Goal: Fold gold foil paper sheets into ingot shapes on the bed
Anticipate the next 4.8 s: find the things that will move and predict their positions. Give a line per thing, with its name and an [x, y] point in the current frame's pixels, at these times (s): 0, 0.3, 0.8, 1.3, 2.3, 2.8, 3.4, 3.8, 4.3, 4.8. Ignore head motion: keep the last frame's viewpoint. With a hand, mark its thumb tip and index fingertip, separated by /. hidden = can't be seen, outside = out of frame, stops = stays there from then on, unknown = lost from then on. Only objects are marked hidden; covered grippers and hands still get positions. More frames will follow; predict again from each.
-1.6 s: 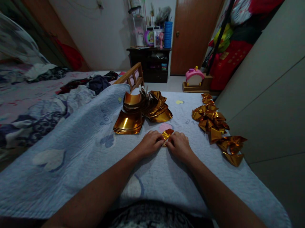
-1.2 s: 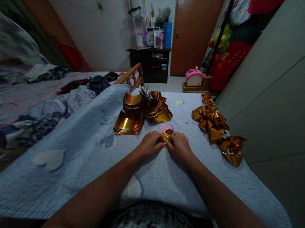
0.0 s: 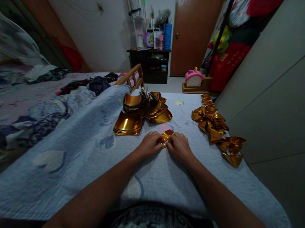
left hand: [165, 145]/[164, 144] [164, 145]/[163, 144] [164, 145]/[164, 144] [164, 146]/[164, 144] [157, 138]/[160, 139] [169, 149]/[170, 148] [169, 149]/[168, 149] [167, 146]/[167, 148] [165, 146]/[168, 147] [165, 146]/[167, 147]
right hand: [167, 142]/[169, 144] [167, 142]/[169, 144] [167, 143]/[170, 142] [176, 146]/[172, 143] [173, 140]/[168, 140] stops

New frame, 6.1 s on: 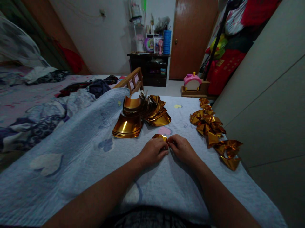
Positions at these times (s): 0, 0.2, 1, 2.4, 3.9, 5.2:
left hand: [167, 152]/[166, 151] [167, 151]/[166, 151] [166, 151]/[164, 149] [163, 146]/[163, 146] stops

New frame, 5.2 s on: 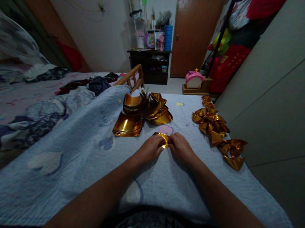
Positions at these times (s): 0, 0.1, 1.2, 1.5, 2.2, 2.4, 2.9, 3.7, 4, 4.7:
left hand: [164, 147]/[166, 146] [164, 147]/[167, 146] [164, 148]/[165, 148] [159, 149]/[164, 148] [161, 149]/[166, 147] [162, 149]/[167, 146] [162, 148]/[166, 148] [155, 142]/[160, 139] [155, 139]/[160, 132] [158, 142]/[161, 143]

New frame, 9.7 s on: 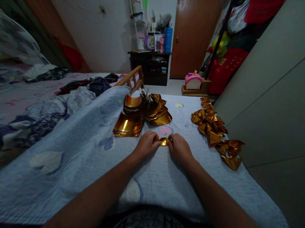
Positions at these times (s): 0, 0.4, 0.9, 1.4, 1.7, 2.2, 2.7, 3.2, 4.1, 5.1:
folded gold foil paper: [164, 142] [166, 141] [167, 142] [169, 142] [170, 140] [169, 138] [167, 137] [169, 141] [167, 135] [166, 139]
left hand: [159, 142]/[158, 142] [164, 141]/[162, 142] [167, 144]/[167, 146] [166, 143]/[160, 148] [167, 142]/[161, 147] [165, 139]/[158, 144] [165, 138]/[157, 144] [168, 144]/[166, 149] [165, 137]/[162, 143] [164, 136]/[167, 136]
right hand: [170, 141]/[168, 142] [171, 141]/[170, 143] [166, 146]/[168, 147] [167, 146]/[168, 147] [168, 145]/[170, 147] [176, 141]/[177, 145] [173, 141]/[173, 142] [168, 146]/[170, 148] [175, 140]/[173, 131] [172, 141]/[170, 140]

